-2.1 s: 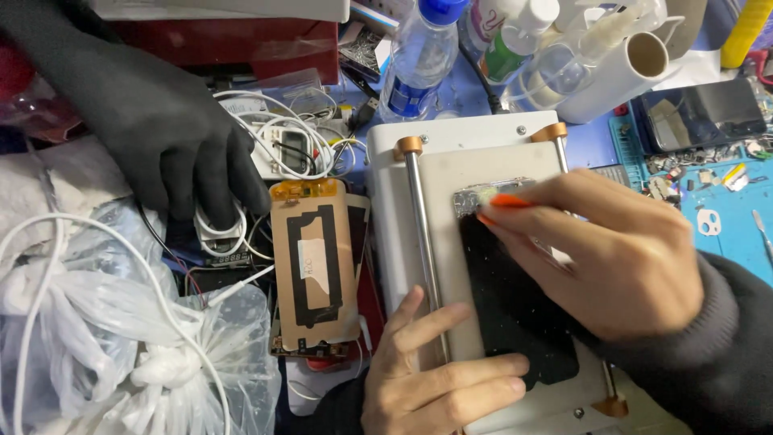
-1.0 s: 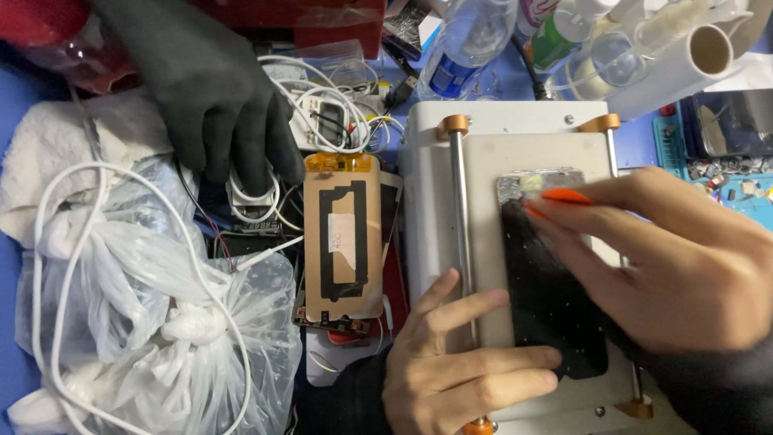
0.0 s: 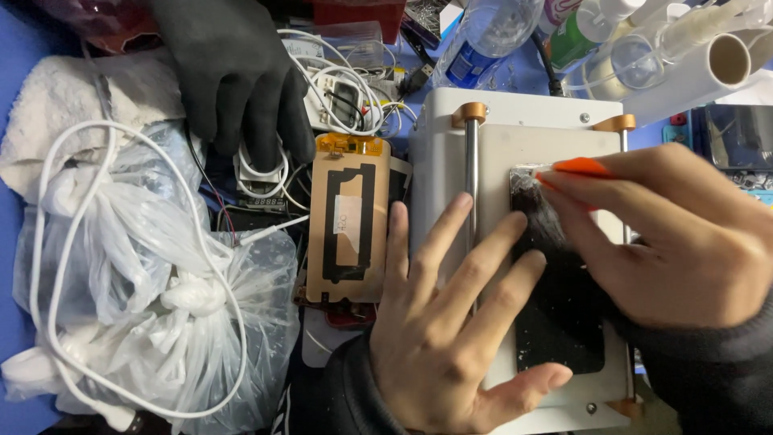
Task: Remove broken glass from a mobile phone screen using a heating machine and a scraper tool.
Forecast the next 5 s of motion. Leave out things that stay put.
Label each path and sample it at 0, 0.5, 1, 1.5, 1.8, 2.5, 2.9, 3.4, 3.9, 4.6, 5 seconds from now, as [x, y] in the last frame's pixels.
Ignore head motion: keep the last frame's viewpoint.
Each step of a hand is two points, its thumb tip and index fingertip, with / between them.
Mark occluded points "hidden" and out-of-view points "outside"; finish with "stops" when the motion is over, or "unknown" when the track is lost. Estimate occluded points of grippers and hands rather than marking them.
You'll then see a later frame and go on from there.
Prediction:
orange plastic scraper: [577, 172] [566, 190] [563, 202] [546, 201] [543, 196] [536, 168] [548, 182] [551, 172] [541, 157] [549, 167] [550, 162]
left hand: [568, 374]/[528, 258] [567, 359]/[506, 229] [566, 359]/[502, 229] [567, 353]/[503, 226] [567, 356]/[502, 225] stops
right hand: [551, 194]/[550, 169] [553, 213]/[547, 186] [556, 219]/[551, 192] [539, 220]/[535, 193] [531, 207]/[525, 180] [529, 198]/[520, 174] [529, 197]/[521, 171] [533, 188]/[528, 166] [533, 183]/[527, 163] [539, 193]/[533, 171] [544, 187]/[537, 166]

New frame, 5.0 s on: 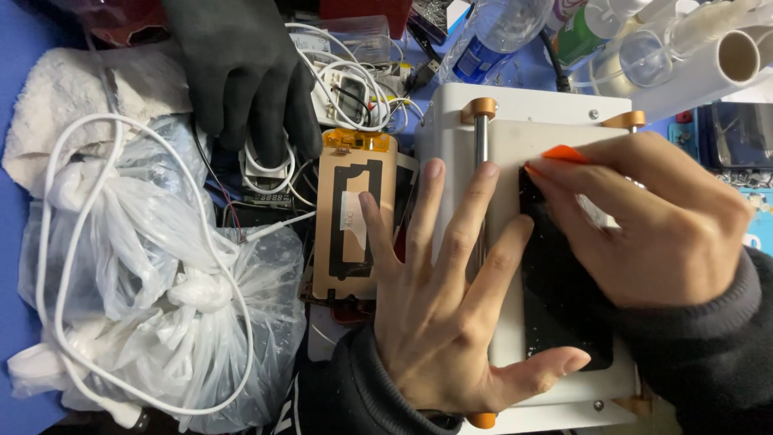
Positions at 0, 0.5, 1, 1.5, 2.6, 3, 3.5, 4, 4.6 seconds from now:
orange plastic scraper: [563, 157] [589, 179] [565, 155] [562, 171] [603, 176] [570, 169] [582, 166] [572, 154] [588, 173]
left hand: [581, 360]/[512, 224] [582, 360]/[515, 224] [582, 357]/[512, 220] [585, 361]/[516, 222] [597, 359]/[519, 223] [582, 358]/[513, 222] [576, 355]/[509, 223] [574, 353]/[507, 222] [578, 359]/[513, 221]
right hand: [556, 183]/[549, 161] [564, 183]/[570, 168] [556, 185]/[552, 161] [552, 197]/[551, 174] [567, 195]/[575, 173] [557, 192]/[557, 168] [554, 178]/[556, 159] [552, 179]/[554, 158] [556, 181]/[561, 162]

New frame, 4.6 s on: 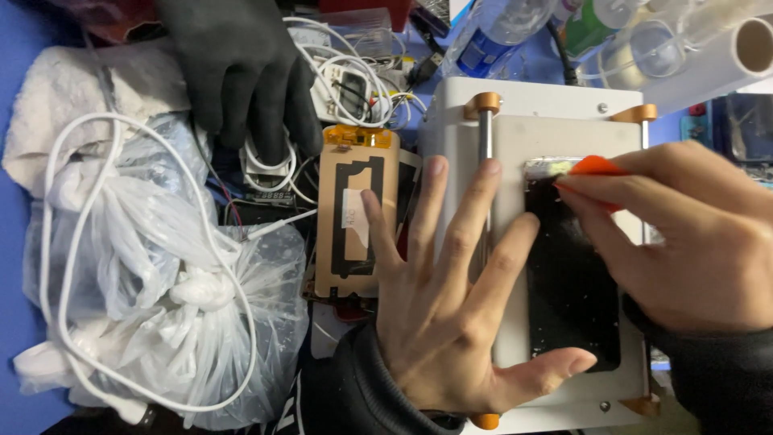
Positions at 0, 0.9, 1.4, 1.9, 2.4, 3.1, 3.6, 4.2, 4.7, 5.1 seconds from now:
orange plastic scraper: [594, 174] [564, 150] [565, 155] [576, 159] [568, 166] [549, 147] [552, 167] [577, 166] [575, 149] [578, 155]
right hand: [561, 183]/[566, 163] [554, 171]/[549, 150] [553, 172]/[548, 152] [555, 179]/[550, 159] [546, 178]/[541, 157] [544, 174]/[539, 156] [540, 186]/[535, 162] [556, 181]/[551, 159] [552, 171]/[550, 150] [557, 177]/[553, 158]

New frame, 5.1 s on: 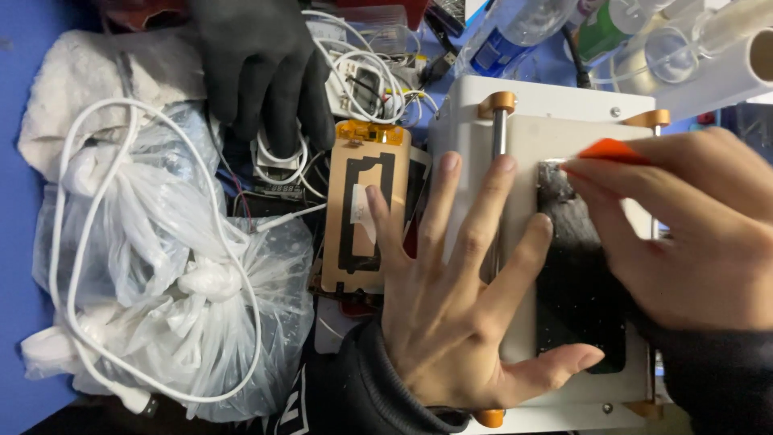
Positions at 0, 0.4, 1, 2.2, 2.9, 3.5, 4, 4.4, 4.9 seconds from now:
orange plastic scraper: [608, 155] [595, 161] [588, 155] [619, 176] [629, 167] [610, 189] [677, 186] [595, 140] [604, 163]
left hand: [593, 358]/[530, 232] [595, 360]/[535, 232] [592, 356]/[532, 232] [594, 360]/[541, 237] [597, 365]/[544, 244] [597, 344]/[591, 253] [592, 334]/[591, 264] [584, 339]/[588, 266] [580, 337]/[593, 273]
right hand: [583, 176]/[581, 157] [573, 174]/[580, 154] [574, 170]/[573, 154] [597, 197]/[595, 175] [597, 180]/[602, 158] [590, 205]/[585, 179] [642, 202]/[646, 173] [588, 169]/[588, 144] [592, 181]/[588, 158]

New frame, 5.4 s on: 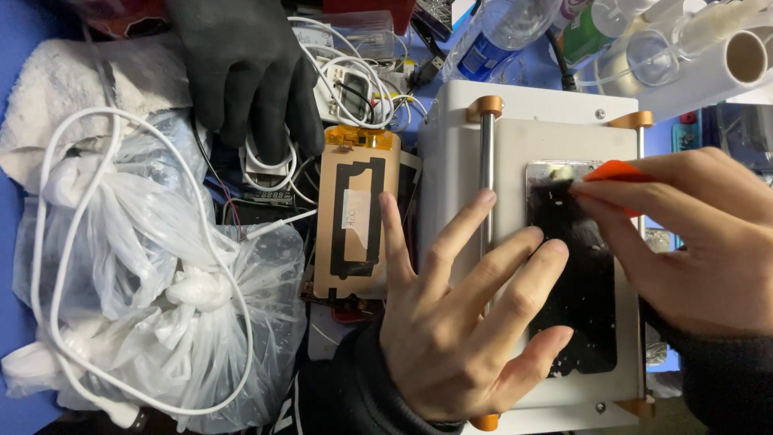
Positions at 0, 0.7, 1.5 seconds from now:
orange plastic scraper: [616, 180] [734, 200] [671, 391]
left hand: [568, 331]/[557, 247] [556, 319]/[545, 264] outside
right hand: [589, 205]/[584, 179] [684, 211]/[686, 192] outside/[673, 426]

